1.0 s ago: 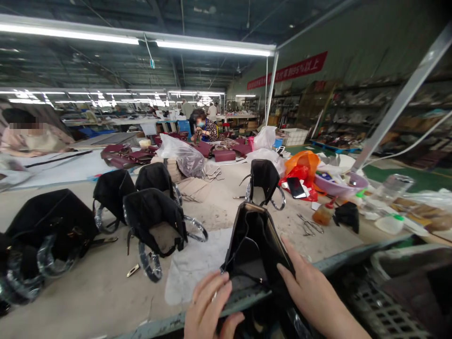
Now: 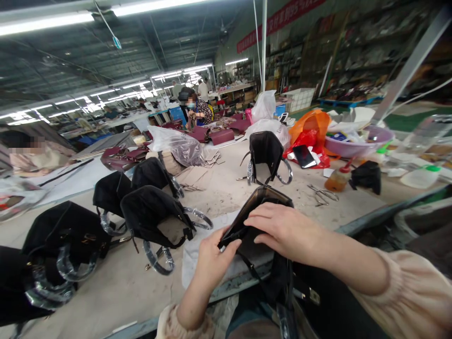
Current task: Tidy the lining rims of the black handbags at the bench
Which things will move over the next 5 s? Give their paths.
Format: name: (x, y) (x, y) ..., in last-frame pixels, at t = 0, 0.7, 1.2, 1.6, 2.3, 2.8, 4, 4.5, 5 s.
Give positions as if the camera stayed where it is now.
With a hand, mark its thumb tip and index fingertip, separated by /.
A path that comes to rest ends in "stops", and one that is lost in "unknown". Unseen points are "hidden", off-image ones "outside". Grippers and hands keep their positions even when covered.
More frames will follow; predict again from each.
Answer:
left hand: (237, 240)/(237, 228) (230, 234)/(232, 225) (229, 231)/(230, 228) (227, 227)/(230, 223) (227, 227)/(227, 224) (230, 227)/(230, 227) (240, 221)/(241, 224) stops
right hand: (257, 238)/(246, 229) (238, 223)/(244, 226) (237, 219)/(245, 222) (241, 219)/(247, 219) (244, 209)/(251, 211) (244, 208)/(250, 211) (243, 205)/(253, 211) (240, 213)/(251, 219) (243, 207)/(254, 213)

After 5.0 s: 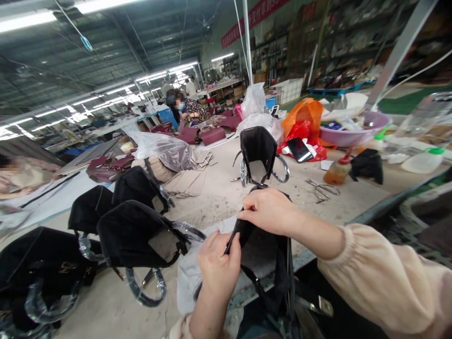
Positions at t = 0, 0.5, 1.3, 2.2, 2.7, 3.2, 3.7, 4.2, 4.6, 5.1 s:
right hand: (236, 219)/(249, 224) (232, 227)/(247, 232) (243, 202)/(252, 209) (253, 219)/(253, 212) (250, 214)/(248, 206) (252, 212)/(254, 208) (248, 204)/(252, 202) (246, 203)/(251, 200) (248, 204)/(253, 201) (247, 203)/(245, 197)

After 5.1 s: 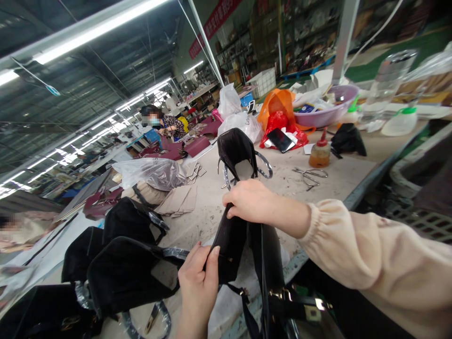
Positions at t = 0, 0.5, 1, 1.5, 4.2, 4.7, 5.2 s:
black handbag: (249, 250) (248, 254) (251, 252) (252, 252) (259, 262) (236, 244) (244, 226)
left hand: (216, 251)/(219, 258) (222, 222)/(218, 230) (222, 220)/(219, 230) (223, 219)/(220, 231) (206, 245)/(210, 260) (203, 252)/(202, 273) (222, 241)/(216, 240)
right hand: (230, 214)/(228, 207) (228, 213)/(229, 206) (237, 203)/(230, 194) (235, 201)/(235, 198) (338, 231)/(323, 235) (275, 218)/(254, 208) (260, 212)/(255, 214)

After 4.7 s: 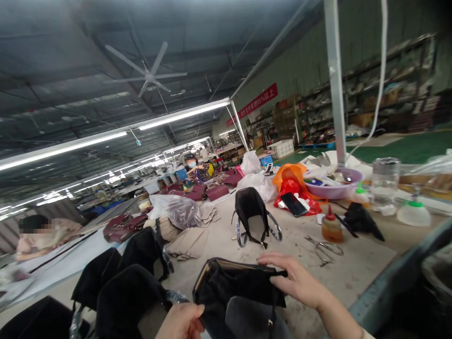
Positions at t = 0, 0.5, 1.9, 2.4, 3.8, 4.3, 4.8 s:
black handbag: (239, 303) (249, 285) (247, 287) (248, 286) (243, 289) stops
left hand: (207, 302)/(201, 328) (227, 293)/(221, 293) (238, 269)/(237, 282) (238, 264)/(237, 276) (239, 262)/(235, 275) stops
right hand: (277, 284)/(260, 268) (264, 274)/(259, 274) (261, 273)/(254, 261) (258, 261)/(254, 259) (250, 260)/(251, 264) stops

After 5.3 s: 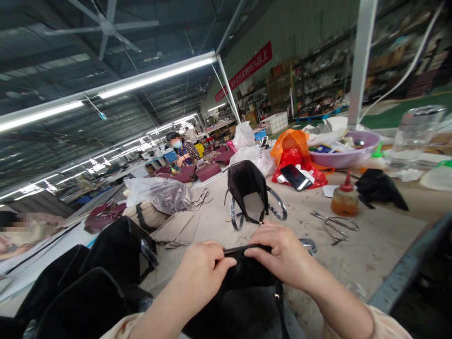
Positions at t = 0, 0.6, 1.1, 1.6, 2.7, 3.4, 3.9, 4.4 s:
black handbag: (239, 298) (234, 299) (235, 300) (230, 290) (226, 297) (241, 303) (235, 301) (242, 304)
left hand: (232, 258)/(223, 275) (221, 253)/(213, 268) (220, 251)/(211, 268) (221, 253)/(214, 268) (219, 255)/(215, 271) (220, 255)/(218, 265) (216, 251)/(211, 261) (222, 254)/(215, 268)
right hand: (246, 250)/(253, 258) (247, 247)/(252, 255) (245, 252)/(241, 243) (239, 248)/(240, 256) (230, 251)/(231, 259) (245, 251)/(249, 260) (242, 251)/(246, 260) (249, 254)/(255, 266)

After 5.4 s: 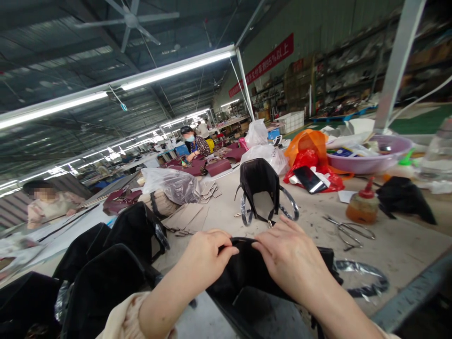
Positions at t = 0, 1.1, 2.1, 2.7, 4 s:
black handbag: (260, 287) (255, 291) (258, 336) outside outside
left hand: (236, 248)/(233, 253) (232, 241)/(228, 252) (202, 293)/(206, 251) (223, 312)/(235, 276) (241, 272)/(243, 277)
right hand: (259, 241)/(261, 250) (248, 248)/(246, 243) (243, 251)/(247, 254) (260, 296)/(268, 304) (256, 293)/(279, 315)

